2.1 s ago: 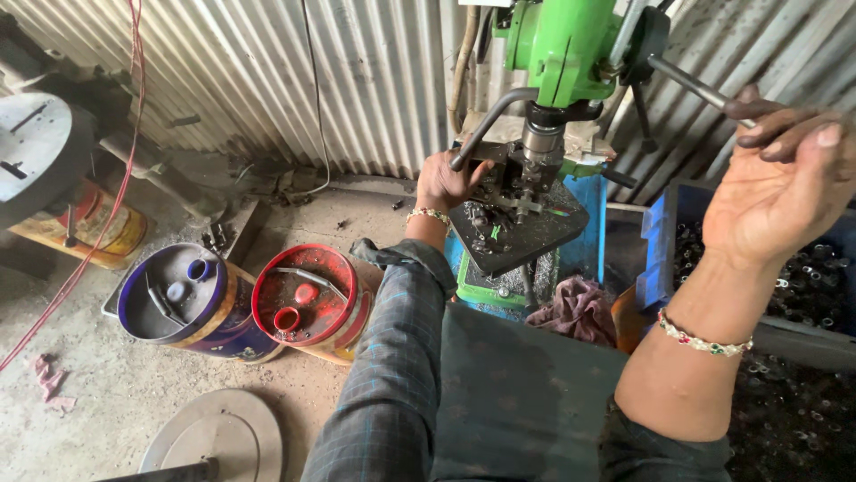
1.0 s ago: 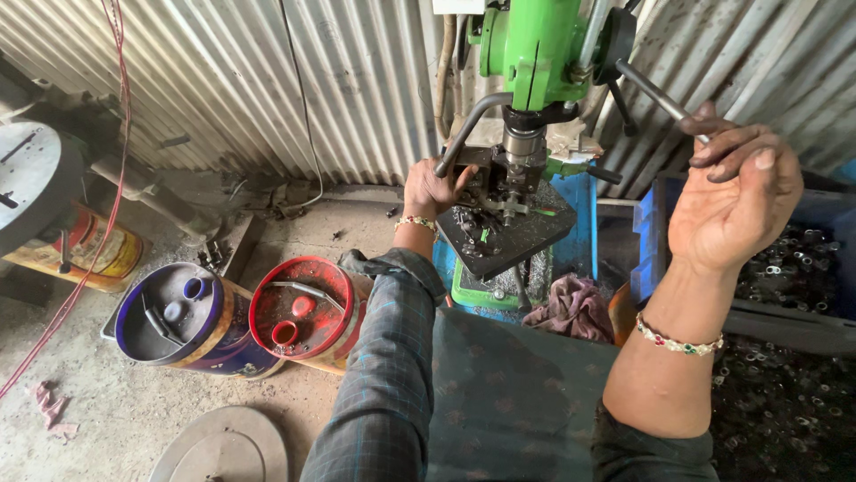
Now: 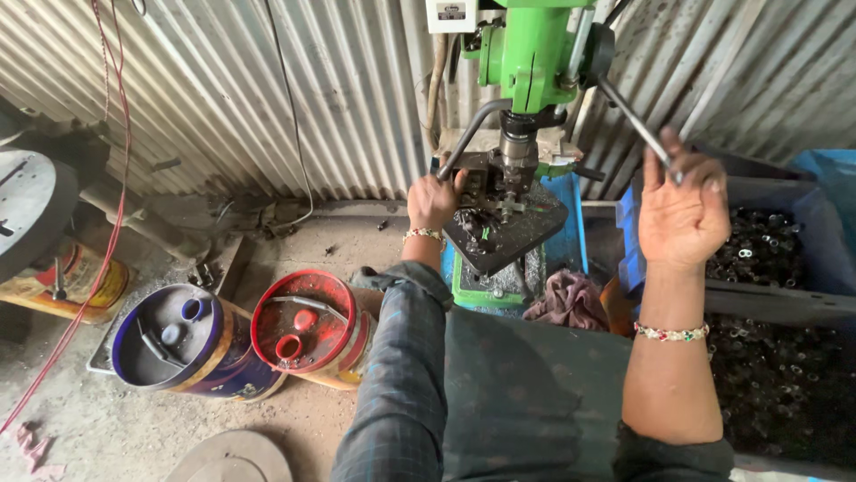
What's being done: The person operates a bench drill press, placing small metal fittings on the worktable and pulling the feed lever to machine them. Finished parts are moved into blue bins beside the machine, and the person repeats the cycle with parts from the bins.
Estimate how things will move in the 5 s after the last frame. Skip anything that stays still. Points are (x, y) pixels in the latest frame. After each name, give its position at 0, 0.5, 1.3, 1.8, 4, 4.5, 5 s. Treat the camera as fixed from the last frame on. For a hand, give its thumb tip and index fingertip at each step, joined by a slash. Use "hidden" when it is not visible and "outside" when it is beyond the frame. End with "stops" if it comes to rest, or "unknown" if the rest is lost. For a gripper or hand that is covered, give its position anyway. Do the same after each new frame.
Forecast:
drill press feed lever: (639, 126) (657, 36) (657, 36) (657, 36) hidden hidden (615, 84)
small dark metal fitting: hidden hidden (496, 211) (513, 203) hidden hidden hidden
left hand: (466, 166)/(440, 150) (466, 169)/(418, 159) (466, 173)/(422, 162) (469, 171)/(425, 160) (494, 160)/(469, 138) (496, 161)/(472, 134) (490, 170)/(467, 147)
right hand: (714, 169)/(694, 179) (515, 190)/(527, 168) (493, 209)/(503, 195) (515, 193)/(512, 182) unknown

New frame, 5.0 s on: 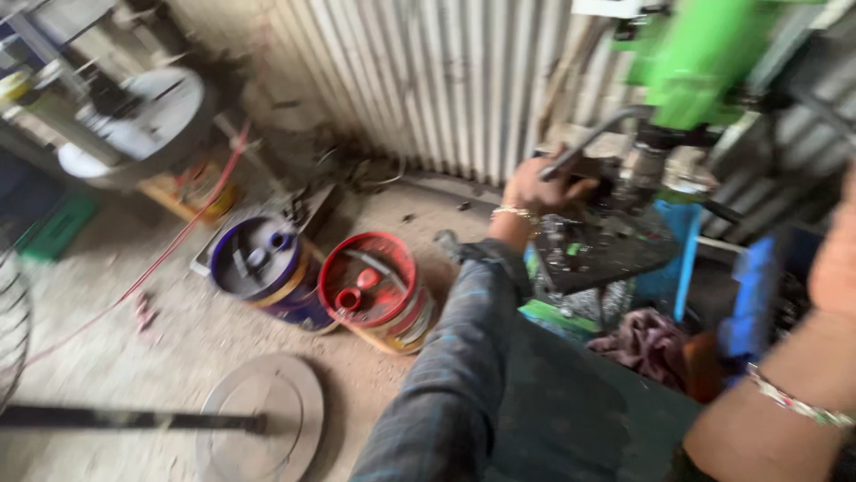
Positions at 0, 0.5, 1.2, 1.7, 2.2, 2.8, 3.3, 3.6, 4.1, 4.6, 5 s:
drill press feed lever: (823, 110) outside (854, 157) outside outside outside outside outside outside outside outside
small dark metal fitting: hidden (614, 216) (614, 216) (626, 210) (648, 257) hidden hidden hidden hidden hidden hidden
small dark metal fitting: hidden hidden hidden hidden hidden (631, 244) (614, 223) (614, 214) stops
left hand: (603, 180)/(583, 149) (587, 186)/(576, 154) (585, 163)/(557, 132) (567, 176)/(517, 154) (567, 177)/(522, 157) (574, 179)/(526, 157) (575, 181)/(529, 159) (576, 181)/(530, 157) (590, 177)/(573, 129) (599, 189)/(581, 159) (597, 187)/(589, 145)
right hand: outside outside outside (614, 204)/(633, 195) (644, 249)/(661, 234) (616, 237)/(624, 226) (621, 204)/(619, 201) (628, 197)/(626, 193) (764, 265)/(780, 263) outside outside

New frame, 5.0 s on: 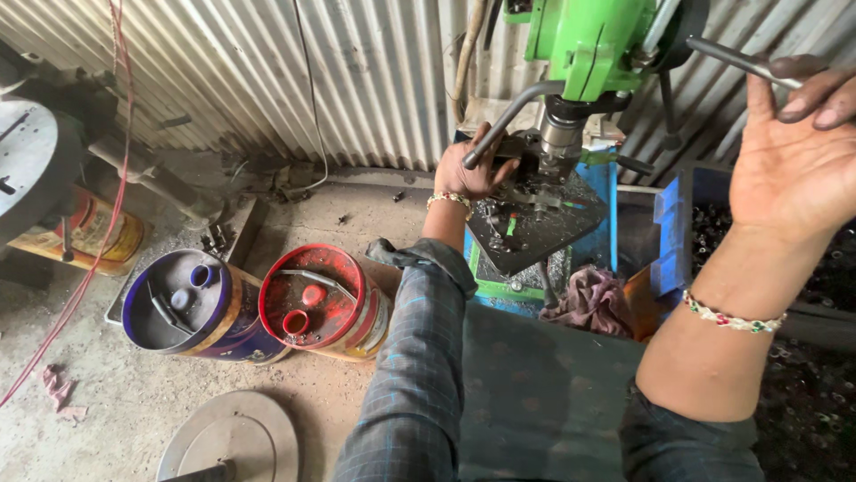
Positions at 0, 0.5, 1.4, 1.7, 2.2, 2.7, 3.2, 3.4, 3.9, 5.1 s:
drill press feed lever: (749, 66) (763, 75) (755, 83) (751, 83) (740, 87) (726, 90) (755, 33) (767, 10) stops
small dark metal fitting: (546, 185) (546, 185) (546, 185) (546, 185) (546, 185) (546, 185) (546, 185) (546, 185) (561, 194) hidden
left hand: (520, 161)/(504, 119) (516, 161)/(501, 124) (514, 161)/(498, 132) (512, 160)/(497, 133) (513, 160)/(499, 131) (514, 159)/(501, 131) (512, 128)/(481, 94) (499, 158)/(452, 139) (490, 167)/(440, 152) (519, 169)/(469, 127)
right hand: outside/(818, 142) outside/(803, 153) outside/(779, 167) outside/(776, 164) (841, 147)/(769, 171) (809, 158)/(760, 181) (781, 185)/(766, 155) (630, 198)/(630, 185) (545, 193)/(550, 187) (537, 179)/(546, 160)

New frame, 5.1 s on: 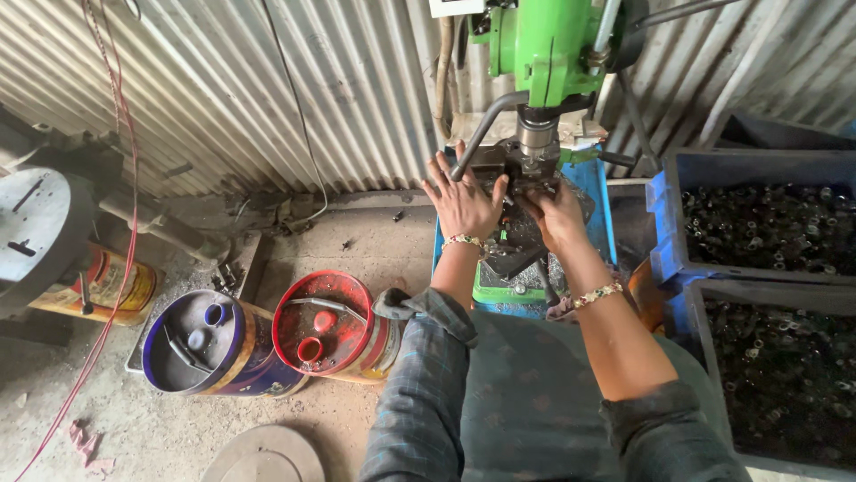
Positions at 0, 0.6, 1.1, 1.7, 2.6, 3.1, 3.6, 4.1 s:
drill press feed lever: (695, 8) (695, 8) (694, 54) (691, 65) (684, 71) (681, 78) (679, 79) hidden
left hand: (506, 175)/(453, 142) (504, 163)/(482, 143) (504, 161)/(480, 143) (499, 161)/(476, 147) (497, 161)/(475, 146) (499, 161)/(476, 147) (501, 159)/(478, 145) (496, 139)/(468, 110)
right hand: (524, 183)/(530, 164) (791, 113)/(808, 121) (802, 65)/(790, 93) (815, 76)/(756, 137) (799, 102)/(736, 151) (792, 117)/(733, 162) (790, 119)/(742, 165) (767, 172)/(752, 142)

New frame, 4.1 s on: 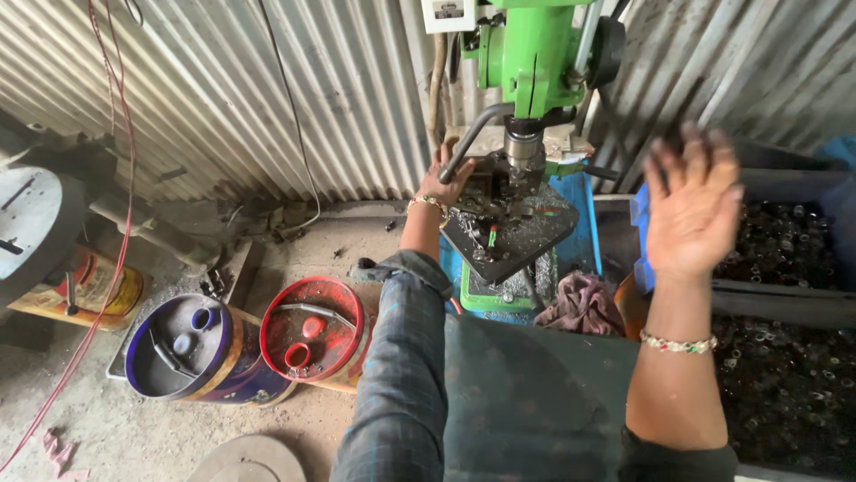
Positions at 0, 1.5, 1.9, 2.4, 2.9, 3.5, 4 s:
drill press feed lever: hidden hidden (648, 41) (648, 41) (682, 37) (656, 84) (649, 92)
left hand: (486, 151)/(459, 123) (472, 184)/(425, 175) (473, 185)/(427, 177) (471, 168)/(423, 135) (492, 174)/(463, 142) (484, 173)/(467, 151) (479, 175)/(460, 150)
right hand: (732, 187)/(719, 159) (517, 216)/(531, 192) (511, 201)/(538, 178) (601, 182)/(626, 182) (747, 48)/(742, 64) (782, 109)/(736, 141) (770, 115)/(719, 161)

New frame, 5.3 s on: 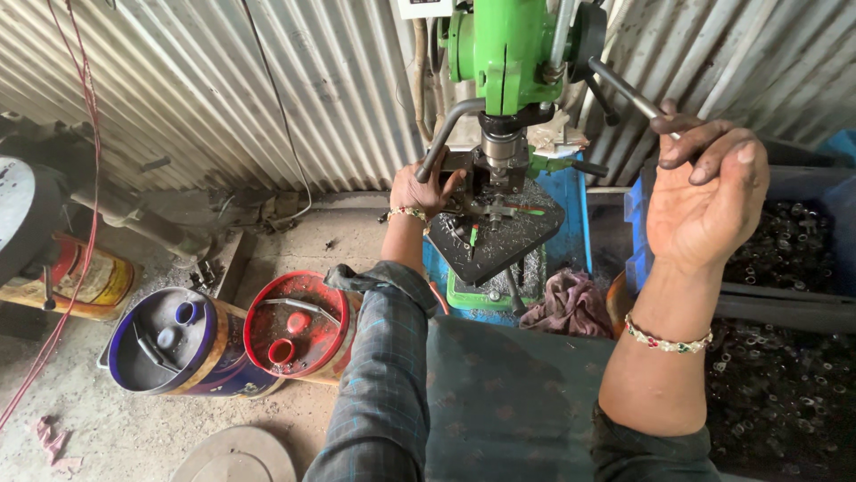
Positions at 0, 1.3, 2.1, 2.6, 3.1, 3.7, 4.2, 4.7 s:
drill press feed lever: (633, 95) hidden hidden hidden hidden hidden (652, 35) hidden
left hand: (464, 171)/(446, 147) (457, 177)/(408, 170) (459, 178)/(411, 174) (461, 179)/(415, 175) (464, 179)/(415, 176) (458, 177)/(412, 177) (463, 161)/(441, 139) (464, 168)/(443, 167)
right hand: (750, 148)/(701, 186) (559, 218)/(564, 210) (481, 221)/(481, 209) (498, 239)/(512, 223) (516, 215)/(523, 200) (498, 193)/(519, 174) (717, 157)/(738, 161) unknown

